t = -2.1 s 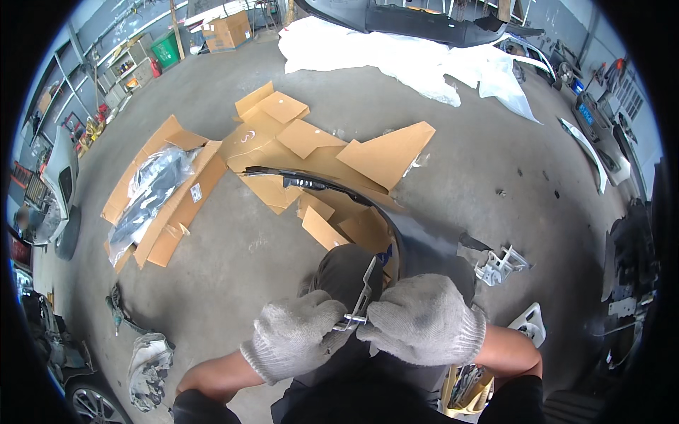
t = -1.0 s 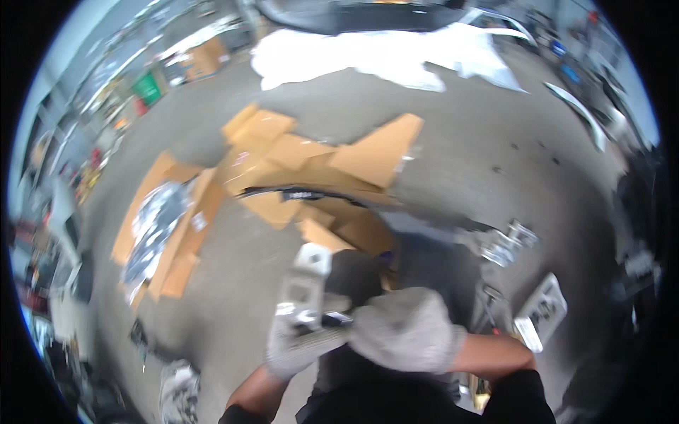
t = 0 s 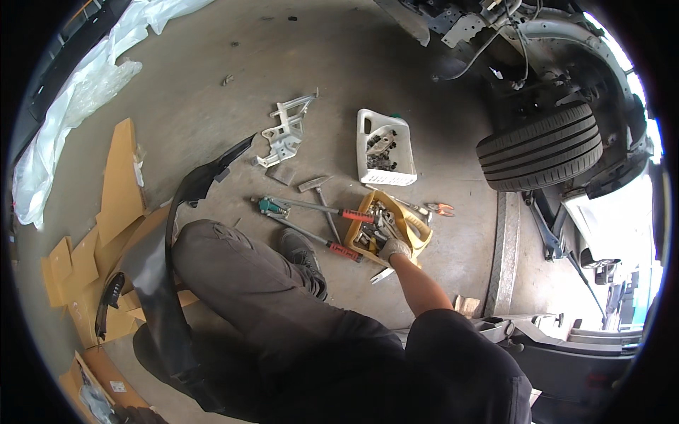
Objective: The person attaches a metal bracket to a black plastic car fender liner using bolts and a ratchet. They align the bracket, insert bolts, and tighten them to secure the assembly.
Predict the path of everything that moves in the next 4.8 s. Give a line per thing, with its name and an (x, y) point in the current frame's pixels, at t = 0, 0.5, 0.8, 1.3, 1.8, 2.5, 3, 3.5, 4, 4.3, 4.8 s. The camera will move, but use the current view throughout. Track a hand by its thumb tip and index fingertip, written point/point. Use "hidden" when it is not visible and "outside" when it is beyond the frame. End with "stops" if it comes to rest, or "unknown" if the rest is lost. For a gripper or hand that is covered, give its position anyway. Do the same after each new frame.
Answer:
silver metal bracket: hidden hidden outside (126, 406) (136, 404) (125, 395) (112, 384) (89, 380) (92, 368) (73, 360) (89, 355)
gray-handled screwdriver: hidden hidden hidden (179, 413) (164, 416) (140, 399) (118, 394) (121, 384) (109, 365) (109, 365) (96, 351)
left hand: outside/(118, 421) (125, 420)/(122, 422) (148, 405)/(146, 409) (153, 411)/(142, 404) (158, 413)/(148, 408) (147, 415)/(138, 412) (130, 400)/(132, 406) (99, 393)/(93, 394) (110, 389)/(109, 392) (88, 381)/(82, 381) (107, 377)/(102, 376)
right hand: (381, 250)/(387, 244) (390, 237)/(397, 236) (406, 229)/(412, 220) (226, 398)/(166, 409) (201, 419)/(154, 405) (161, 397)/(136, 389) (120, 369)/(89, 364) (130, 395)/(152, 391) (130, 355)/(116, 332) (117, 371)/(145, 363) (110, 344)/(116, 322)

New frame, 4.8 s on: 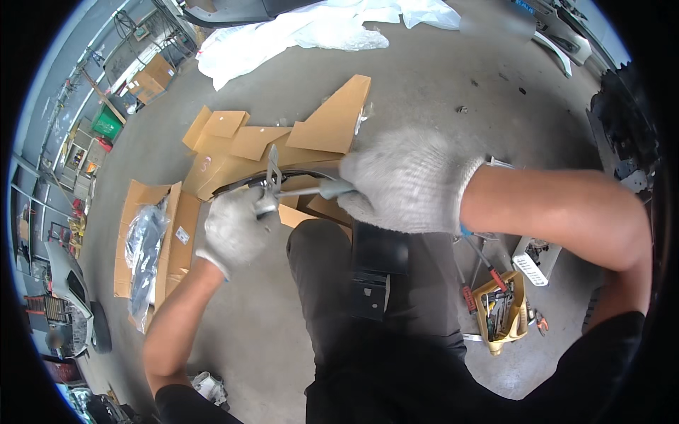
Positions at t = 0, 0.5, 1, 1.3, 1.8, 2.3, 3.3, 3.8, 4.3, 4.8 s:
silver metal bracket: (272, 184) (226, 184) (245, 194) (259, 195) (269, 181) (279, 186) (280, 174) (213, 265) (270, 239) (282, 239)
gray-handled screwdriver: (324, 189) (374, 195) (330, 228) (311, 220) (330, 218) (330, 202) (366, 206) (506, 312) hidden hidden
left hand: (267, 212)/(262, 207) (251, 217)/(252, 213) (276, 233)/(270, 225) (273, 230)/(267, 224) (256, 210)/(252, 207) (272, 215)/(266, 213) (271, 190)/(270, 184) (212, 262)/(222, 248) (305, 287)/(315, 255) (314, 276)/(312, 253)
right hand: (357, 198)/(378, 191) (402, 218)/(417, 213) (362, 251)/(381, 228) (351, 227)/(348, 199) (333, 225)/(345, 250) (345, 205)/(372, 209) (381, 214)/(409, 212) (498, 325)/(495, 334) (372, 295)/(371, 247) (352, 271)/(348, 260)

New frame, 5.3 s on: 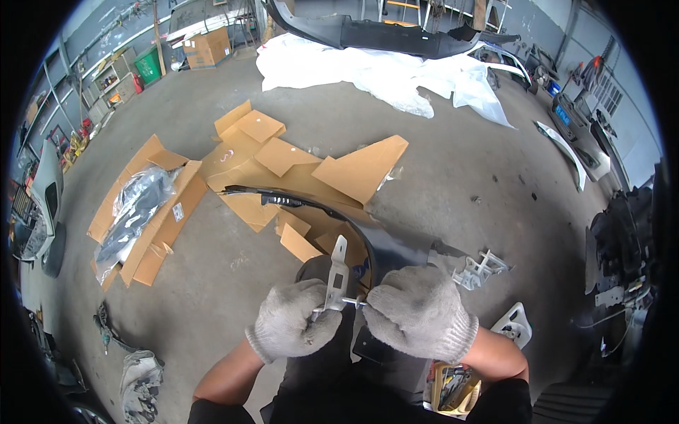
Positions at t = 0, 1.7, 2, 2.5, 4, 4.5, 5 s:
silver metal bracket: (336, 279) (342, 361) (273, 330) (346, 367) (350, 341) (352, 331) (256, 257)
silver blind rivet: (353, 302) (443, 330) (452, 323) (359, 323) (359, 315) (357, 270) (414, 247)
left hand: (333, 314)/(332, 303) (344, 381)/(356, 379) (261, 349)/(290, 350) (345, 365)/(369, 381) (349, 356)/(366, 349) (345, 349)/(359, 344) (262, 281)/(270, 286)
right hand: (372, 313)/(376, 302) (444, 332)/(438, 329) (450, 327)/(436, 329) (357, 327)/(343, 317) (355, 325)/(345, 307) (367, 277)/(355, 279) (420, 253)/(404, 257)

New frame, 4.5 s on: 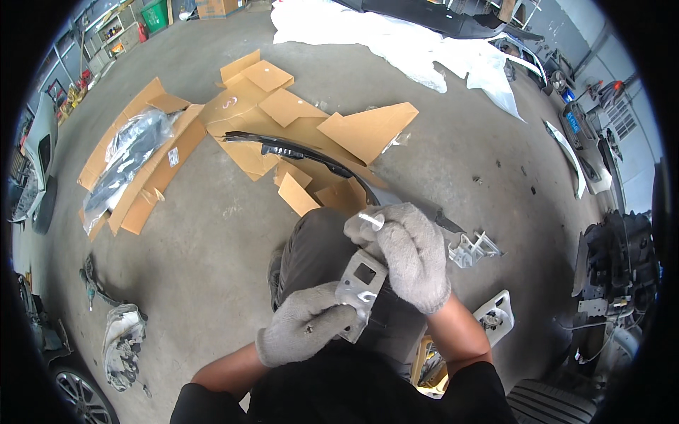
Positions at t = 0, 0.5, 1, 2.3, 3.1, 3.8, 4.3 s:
silver metal bracket: (360, 289) (259, 199) (332, 305) (370, 348) (373, 347) (372, 350) (364, 340)
silver blind rivet: (373, 220) (430, 207) (431, 263) (385, 312) (385, 318) (385, 322) (368, 316)
black car fender: (401, 201) (401, 201) (401, 201) (400, 217) (395, 217) (381, 223) (417, 228)
left hand: (348, 309)/(364, 305) (262, 226)/(270, 233) (328, 326)/(337, 317) (367, 339)/(378, 333) (371, 336)/(381, 329) (371, 339)/(379, 324) (365, 329)/(368, 312)
right hand: (385, 229)/(369, 231) (436, 213)/(419, 216) (438, 272)/(430, 267) (408, 318)/(400, 305) (399, 326)/(412, 311) (406, 320)/(410, 304) (460, 293)/(455, 295)

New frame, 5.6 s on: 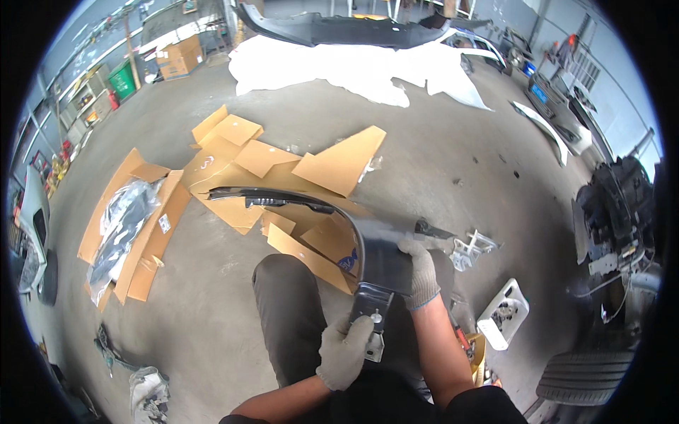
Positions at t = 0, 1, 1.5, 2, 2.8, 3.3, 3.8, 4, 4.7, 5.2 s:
silver metal bracket: (373, 346) (294, 227) (307, 243) (328, 272) (341, 262) (343, 253) (360, 239) (357, 236) (364, 236) (364, 233)
silver blind rivet: (377, 317) (297, 197) (308, 227) (329, 261) (339, 253) (344, 242) hidden hidden hidden hidden
black car fender: (382, 244) (319, 129) (317, 149) (328, 166) (336, 161) (340, 159) (347, 155) (340, 152) stops
long rivet gun with green head and red grips: (433, 290) (433, 290) (433, 290) (433, 290) (433, 290) (432, 272) (495, 129) (468, 174) (445, 166) (443, 186)
left hand: (368, 319)/(377, 324) (286, 196)/(295, 209) (302, 226)/(309, 231) (327, 260)/(330, 265) (337, 253)/(340, 247) (345, 241)/(343, 238) (361, 226)/(361, 222) (360, 221)/(361, 219) (373, 221)/(373, 220) (366, 217)/(367, 216)
right hand: (404, 241)/(387, 237) (342, 134)/(325, 122) (329, 173)/(322, 163) (346, 202)/(339, 194) (429, 324)/(438, 314) (441, 283)/(446, 279) (503, 164)/(509, 156) (486, 193)/(491, 187) (470, 158)/(479, 156) (471, 194)/(482, 192)

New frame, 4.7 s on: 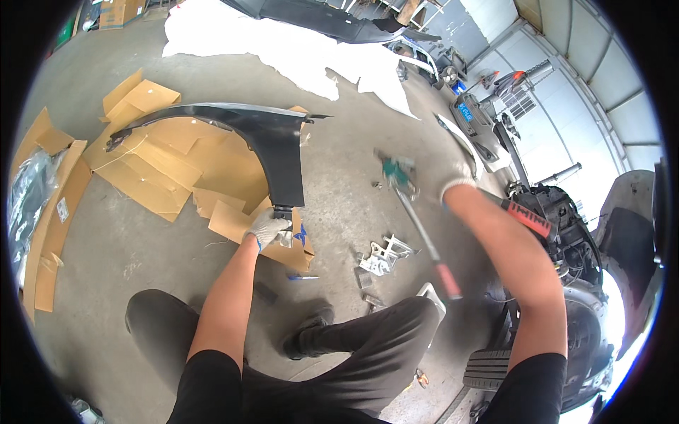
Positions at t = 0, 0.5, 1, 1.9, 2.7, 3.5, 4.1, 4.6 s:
silver blind rivet: hidden hidden hidden (286, 235) hidden (295, 221) stops
long rivet gun with green head and red grips: (398, 175) (392, 196) (410, 232) (347, 275) (305, 223) (312, 223) (308, 225) (307, 226)
left hand: (296, 221)/(295, 220) (288, 216)/(288, 215) (288, 212)/(288, 212) (284, 235)/(282, 231) (287, 231)/(287, 229) stops
right hand: (424, 171)/(431, 170) (420, 208)/(429, 206) (442, 241)/(450, 232) (363, 282)/(359, 265) (316, 237)/(325, 235) (327, 230)/(337, 239) (323, 233)/(335, 242) (323, 234)/(335, 242)

